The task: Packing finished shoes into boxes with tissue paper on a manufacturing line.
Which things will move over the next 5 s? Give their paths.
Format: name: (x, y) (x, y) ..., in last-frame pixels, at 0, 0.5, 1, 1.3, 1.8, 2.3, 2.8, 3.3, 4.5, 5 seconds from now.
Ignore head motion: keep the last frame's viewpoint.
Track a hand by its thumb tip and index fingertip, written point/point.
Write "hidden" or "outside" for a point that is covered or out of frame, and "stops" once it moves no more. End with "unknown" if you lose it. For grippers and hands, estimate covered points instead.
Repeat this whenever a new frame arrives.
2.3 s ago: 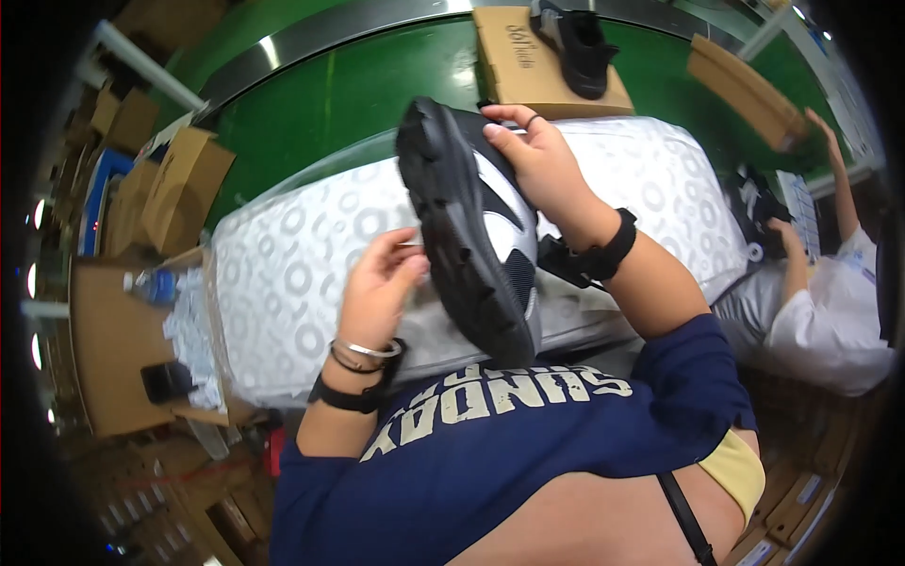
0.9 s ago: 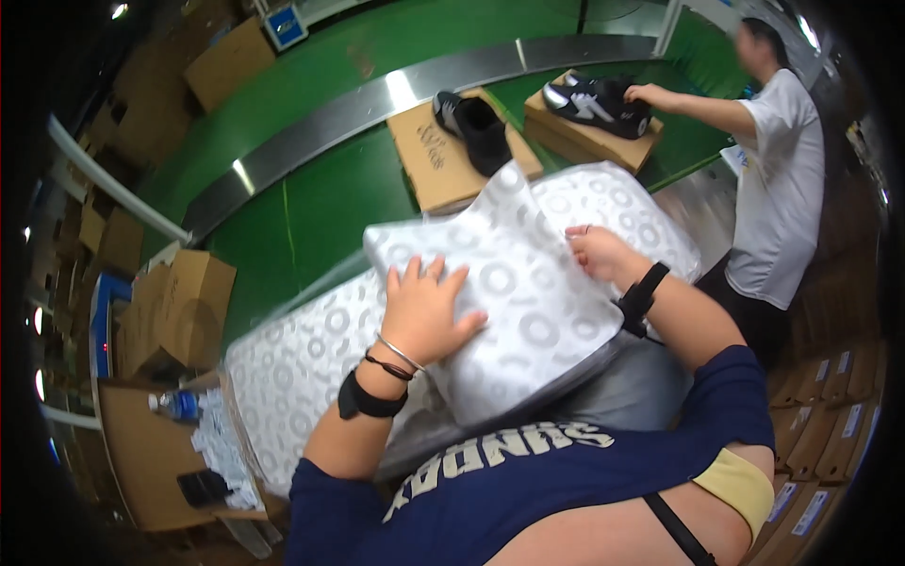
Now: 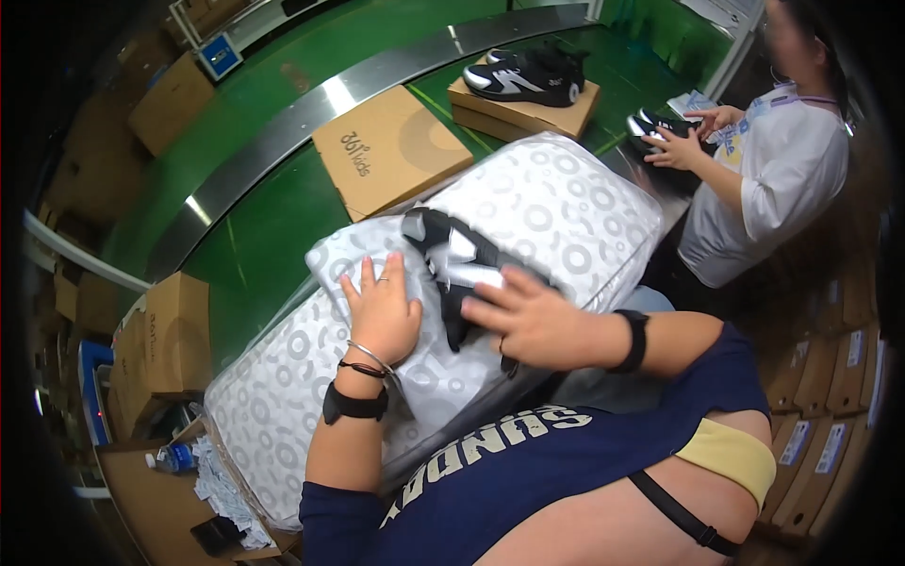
black and silver sneaker: (474, 276) (488, 290) (488, 290) (488, 290) hidden hidden hidden hidden hidden hidden
patterned tissue paper sheet: (445, 333) (442, 334) (441, 327) (447, 329) (428, 317) (435, 294) (435, 294) (382, 222) (339, 186) (339, 186)
brown 361 kids shoebox: (389, 151) (389, 151) (389, 151) (389, 151) (389, 151) (348, 165) (376, 156) (376, 156) (366, 160) (354, 164)
small white desiccant packet: hidden hidden hidden hidden hidden hidden hidden hidden (211, 480) (332, 163)
left hand: (414, 302)/(395, 258) (427, 310)/(410, 273) (426, 304)/(408, 267) (415, 325)/(386, 259) (334, 285)/(306, 255) (290, 215)/(312, 215) (324, 249)/(307, 240) (336, 260)/(304, 216) (215, 472)/(219, 476) (258, 232)/(273, 250)
right hand: (505, 334)/(504, 327) (615, 222)/(615, 216) (615, 223)/(612, 221) (583, 219)/(583, 211) (433, 151)/(423, 127) (399, 200)/(393, 167) (466, 162)/(476, 157) (437, 220)/(420, 188) (416, 229)/(401, 208) (423, 198)/(425, 163)

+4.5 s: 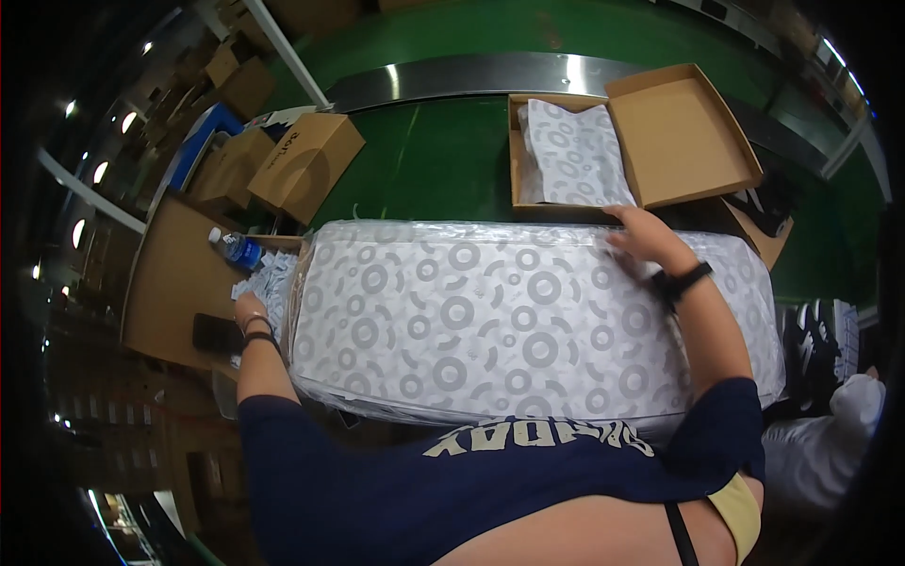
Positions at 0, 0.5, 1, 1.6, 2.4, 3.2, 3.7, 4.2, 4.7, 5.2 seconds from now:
brown 361 kids shoebox: (615, 153) (601, 145) (558, 156) (546, 145) (397, 134) stops
brown 361 kids shoebox: (749, 231) (749, 231) (731, 204) (671, 158) (614, 163) stops
black and silver sneaker: (764, 209) (764, 209) (764, 209) (764, 209) (683, 227) (571, 302) (572, 305) (565, 335) stops
patterned tissue paper sheet: (488, 318) (488, 318) (488, 318) (488, 318) (488, 318) (489, 316) (479, 317) (446, 301) (478, 281) (470, 290)
small white desiccant packet: (246, 291) (581, 130) hidden hidden hidden hidden hidden hidden hidden hidden
left hand: (253, 286)/(252, 292) (483, 133)/(474, 156) (504, 166)/(499, 147) (585, 217)/(594, 182) (594, 271)/(593, 186) (347, 348)/(313, 336) (348, 345)/(331, 328) (435, 321)/(437, 311) (529, 419)/(533, 416) (499, 325)/(484, 318)
right hand: (616, 239)/(614, 212) (633, 219)/(650, 192) (756, 232)/(757, 232) (648, 167)/(675, 189) (708, 222)/(713, 173) (592, 265)/(592, 244) (596, 270)/(599, 247) (509, 278)/(530, 230) (539, 259)/(543, 267) (497, 294)/(513, 294)

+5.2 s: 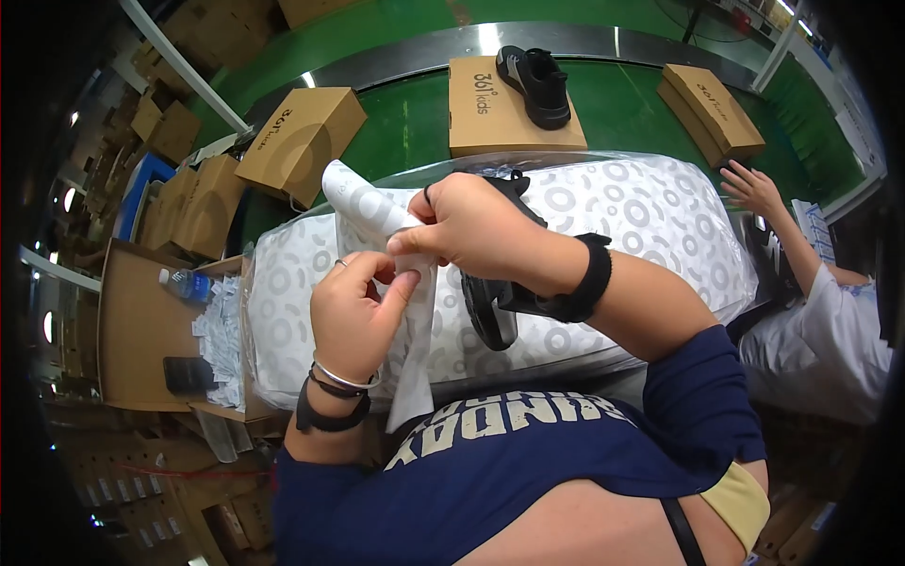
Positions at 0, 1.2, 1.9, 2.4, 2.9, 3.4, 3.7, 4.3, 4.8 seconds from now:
brown 361 kids shoebox: (512, 109) (512, 109) (512, 109) (512, 109) (512, 109) (512, 109) (512, 109) (512, 109) (491, 105)
black and silver sneaker: (533, 85) (533, 85) (645, 156) (618, 255) (618, 255) (618, 255) hidden hidden hidden
patterned tissue paper sheet: (396, 262) (540, 287) (536, 324) (517, 296) (516, 298) (530, 292) (536, 259) (538, 252) (532, 259)
left hand: (409, 278)/(394, 274) (617, 270)/(619, 197) (649, 250)/(658, 220) (519, 275)/(526, 226) (527, 272)/(531, 229) (540, 276)/(539, 208) (496, 186)/(528, 185) (570, 221)/(564, 223) (427, 138)/(419, 143)
right hand: (396, 247)/(416, 245) (627, 188)/(633, 181) (678, 142)/(664, 140) (697, 271)/(697, 260) (711, 271)/(717, 268) (705, 251)/(706, 253) (646, 371)/(656, 366) (542, 274)/(555, 275) (745, 146)/(750, 150)

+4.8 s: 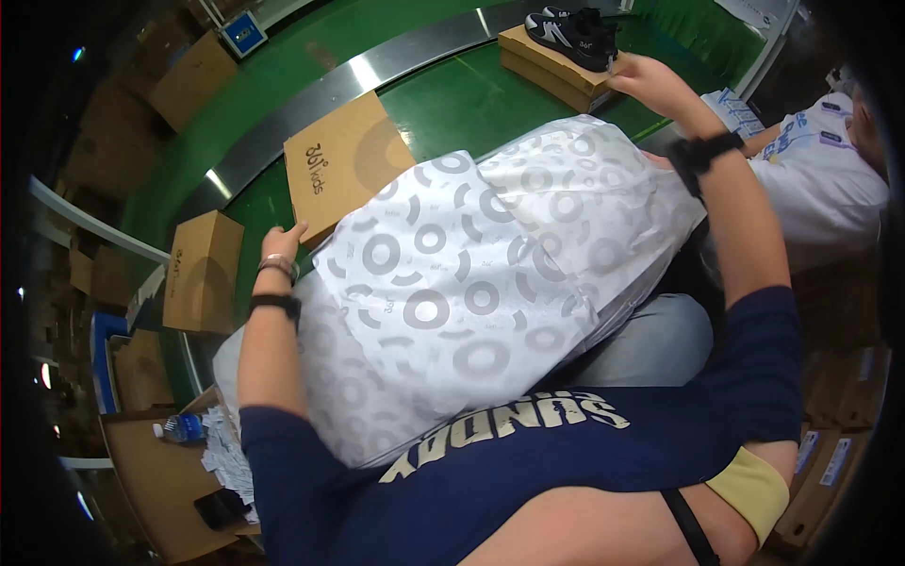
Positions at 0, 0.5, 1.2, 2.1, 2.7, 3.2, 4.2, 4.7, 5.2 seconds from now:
brown 361 kids shoebox: (348, 163) (376, 131) (395, 137) (395, 137) (395, 137) (395, 137) (395, 137) (392, 126) (373, 119)
patterned tissue paper sheet: (445, 290) (445, 290) (453, 275) (403, 217) (356, 143) stops
patterned tissue paper sheet: (594, 205) (594, 205) (594, 205) (594, 205) (331, 265) (278, 171) (461, 298) (486, 284) (492, 242)
left hand: (304, 224)/(300, 231) (335, 167)/(361, 179) (401, 233)/(356, 174) (337, 240)/(351, 212) (339, 259)/(308, 229) (240, 222)/(241, 214) (202, 433)/(196, 435) (407, 164)/(409, 151) (399, 139)/(377, 119)
right hand: (607, 78)/(617, 78) (440, 144)/(469, 103) (515, 244)/(499, 177) (462, 204)/(460, 168) (444, 161)/(439, 103) (381, 61)/(374, 59) (651, 239)/(641, 234) (654, 245)/(648, 243) (643, 243)/(639, 240)

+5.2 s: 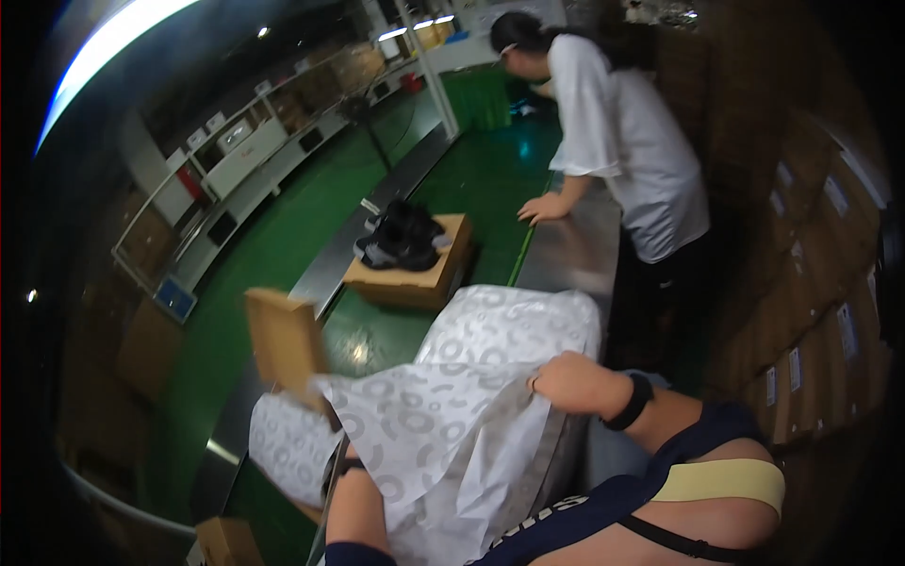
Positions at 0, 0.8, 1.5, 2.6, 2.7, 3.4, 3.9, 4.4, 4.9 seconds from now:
brown 361 kids shoebox: (297, 403) (290, 464) (293, 482) stops
patterned tissue paper sheet: (445, 446) (457, 427) (456, 455) (453, 487) (464, 481) (466, 484) (442, 544) (439, 539) (443, 533)
left hand: (325, 409)/(301, 399) (307, 539)/(268, 514) (438, 451)/(402, 419) (475, 541)/(422, 509) (470, 556)/(421, 521) outside/(401, 559) outside outside outside
right hand: (552, 386)/(549, 385) (579, 385)/(572, 384) (567, 388)/(558, 382) (516, 306)/(511, 308) (550, 263)/(548, 260) (553, 300)/(555, 295) (514, 364)/(509, 348) (513, 341)/(508, 325) (526, 322)/(522, 308)

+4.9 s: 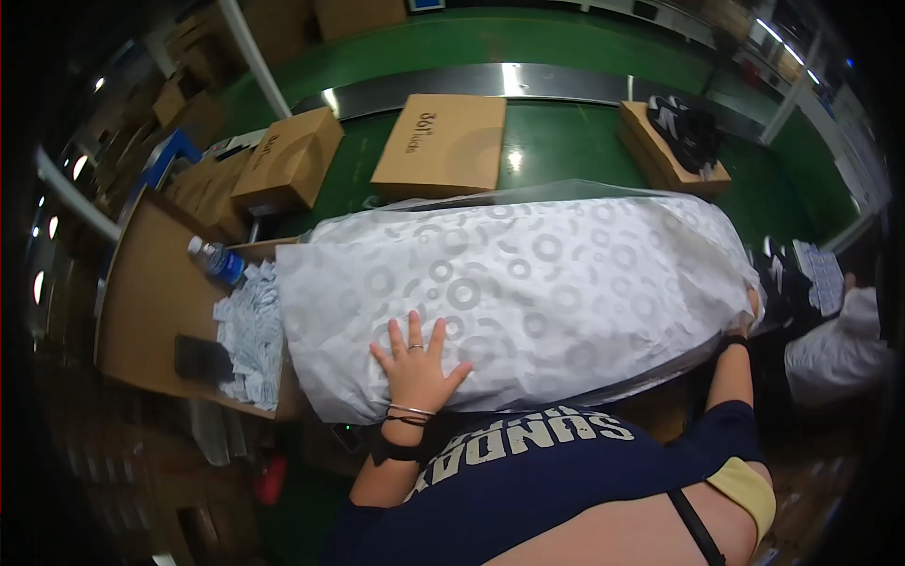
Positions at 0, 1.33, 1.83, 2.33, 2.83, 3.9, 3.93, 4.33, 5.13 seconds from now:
patterned tissue paper sheet: (509, 304) (555, 295) (592, 289) (610, 286) (613, 276) (605, 267) (605, 267) (605, 267) (509, 294)
black and silver sneaker: (679, 134) (679, 134) (679, 134) (679, 134) (679, 134) (679, 136) (681, 134) (655, 208) (593, 266)
left hand: (468, 368)/(437, 323) (448, 377)/(400, 306) (379, 356)/(350, 291) (575, 342)/(549, 283) (566, 357)/(545, 296) (629, 299)/(625, 247) (628, 297)/(623, 246) (617, 234)/(623, 228) (416, 199)/(416, 191)
right hand: (704, 273)/(710, 264) (736, 279)/(744, 274) (710, 253)/(707, 256) (709, 228)/(707, 225) (712, 220)/(710, 222) (679, 138)/(683, 125) (680, 133)/(683, 120) (690, 170)/(681, 128) (573, 167)/(555, 152)

